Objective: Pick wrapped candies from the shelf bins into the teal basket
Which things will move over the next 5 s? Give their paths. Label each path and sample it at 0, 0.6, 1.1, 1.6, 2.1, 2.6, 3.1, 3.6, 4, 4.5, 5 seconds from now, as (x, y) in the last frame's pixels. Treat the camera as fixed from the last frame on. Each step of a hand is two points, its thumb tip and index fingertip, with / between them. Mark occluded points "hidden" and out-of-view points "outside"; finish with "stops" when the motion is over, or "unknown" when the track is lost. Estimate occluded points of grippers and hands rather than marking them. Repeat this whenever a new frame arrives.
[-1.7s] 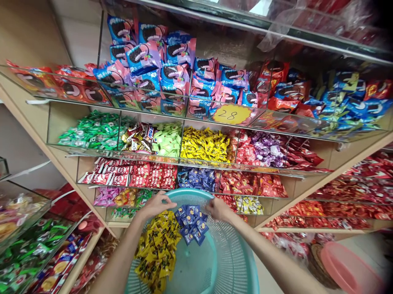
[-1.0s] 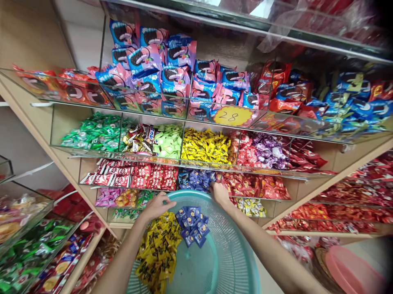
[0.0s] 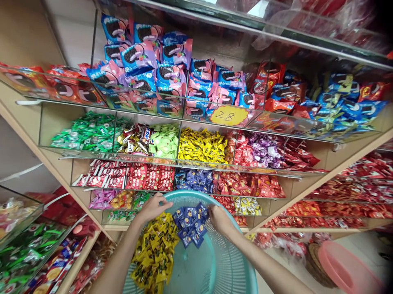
blue wrapped candy: hidden hidden hidden hidden hidden (201, 177) (189, 207) stops
blue wrapped candy: hidden hidden hidden hidden hidden hidden hidden hidden hidden (194, 180) (197, 195)
right hand: (211, 210)/(209, 213) (213, 212)/(211, 214) (207, 215)/(204, 221) (203, 185)/(203, 186) (198, 175)/(202, 177) (200, 176)/(199, 178) (193, 203)/(194, 207) (194, 192)/(196, 196) (188, 177)/(191, 182) (191, 174)/(194, 178) (196, 199)/(200, 203)

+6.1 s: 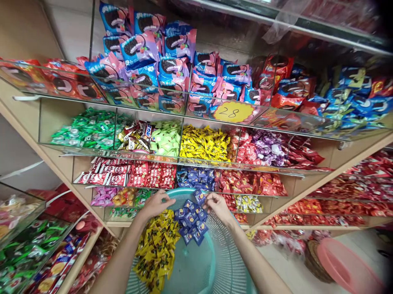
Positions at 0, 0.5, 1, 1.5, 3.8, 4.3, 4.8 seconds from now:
teal plastic basket: (191, 248) (191, 247) (191, 243) (191, 240) (193, 239) (192, 244) (194, 244)
blue wrapped candy: (201, 197) (200, 206) (203, 208) hidden hidden hidden hidden
blue wrapped candy: hidden hidden hidden (205, 181) (205, 203) hidden hidden
right hand: (205, 201)/(208, 203) (206, 206)/(207, 208) (208, 200)/(210, 207) (205, 180)/(208, 182) (208, 200)/(209, 202) (210, 179)/(208, 177) (213, 177)/(211, 175)

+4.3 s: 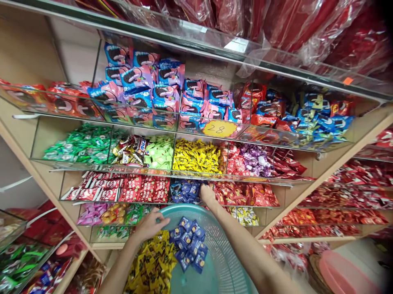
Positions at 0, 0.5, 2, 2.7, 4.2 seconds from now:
teal plastic basket: (186, 263) (188, 264) (186, 265) (188, 270) (186, 273)

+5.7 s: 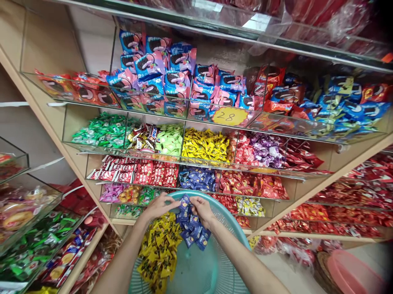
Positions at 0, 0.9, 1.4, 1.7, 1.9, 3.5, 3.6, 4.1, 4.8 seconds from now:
blue wrapped candy: (186, 203) (191, 195) (214, 224) (215, 221) (212, 220) (208, 223) (208, 223) hidden hidden
blue wrapped candy: hidden hidden hidden hidden hidden (209, 188) (201, 198) (177, 205) (173, 203)
left hand: (178, 203)/(176, 204) (178, 207)/(174, 206) (178, 206)/(173, 206) (176, 206)/(171, 206) (175, 206)/(170, 206) (172, 205)/(167, 207) (172, 201)/(168, 206) (174, 200)/(171, 207) (175, 211)/(172, 206)
right hand: (190, 197)/(190, 201) (195, 194)/(196, 197) (217, 216)/(218, 219) (218, 213)/(216, 214) (214, 208)/(213, 208) (210, 184)/(209, 187) (205, 189)/(204, 192) (181, 204)/(180, 206) (176, 197)/(177, 200)

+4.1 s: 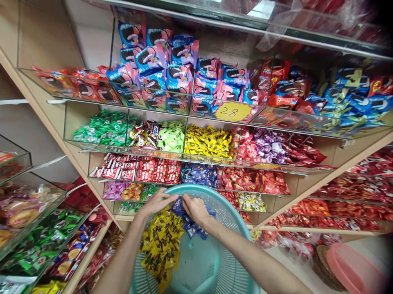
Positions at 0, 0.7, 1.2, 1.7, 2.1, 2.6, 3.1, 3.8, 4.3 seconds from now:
blue wrapped candy: (180, 202) (175, 200) (180, 198) (209, 200) (215, 207) (212, 206) hidden hidden hidden
left hand: (176, 197)/(174, 203) (178, 208)/(175, 202) (176, 204)/(170, 205) (177, 205)/(173, 204) (179, 205)/(175, 204) (177, 205)/(173, 205) (181, 206)/(176, 206) (178, 210)/(171, 211) (178, 208)/(171, 208)
right hand: (183, 201)/(183, 202) (179, 194)/(180, 197) (183, 196)/(187, 196) (209, 196)/(212, 197) (219, 207)/(216, 205) (217, 201)/(214, 201) (215, 195)/(213, 195) (203, 180)/(205, 180) (205, 175)/(205, 180)

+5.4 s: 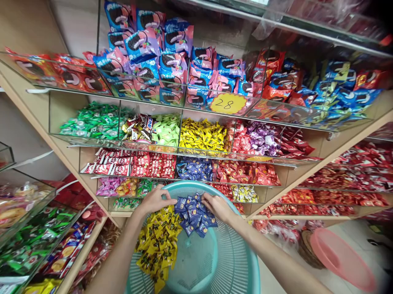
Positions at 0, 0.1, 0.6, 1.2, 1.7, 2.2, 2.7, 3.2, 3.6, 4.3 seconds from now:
teal plastic basket: (193, 243) (192, 243) (187, 245) (182, 242) (182, 242) (187, 245) (191, 244) (191, 240) stops
blue wrapped candy: hidden hidden hidden hidden (192, 170) (186, 191) (188, 202) stops
left hand: (176, 201)/(169, 203) (176, 202)/(168, 203) (169, 204)/(161, 207) (164, 204)/(156, 207) (165, 202)/(158, 205) (171, 202)/(164, 204) (180, 201)/(172, 202) (179, 199)/(172, 200) stops
right hand: (203, 200)/(204, 202) (204, 202)/(204, 204) (191, 177)/(190, 174) (180, 176)/(181, 172) (194, 170)/(193, 172) (191, 192)/(190, 195) (194, 202)/(190, 202) (196, 197)/(194, 197) (202, 177)/(200, 175) (201, 174)/(201, 176)

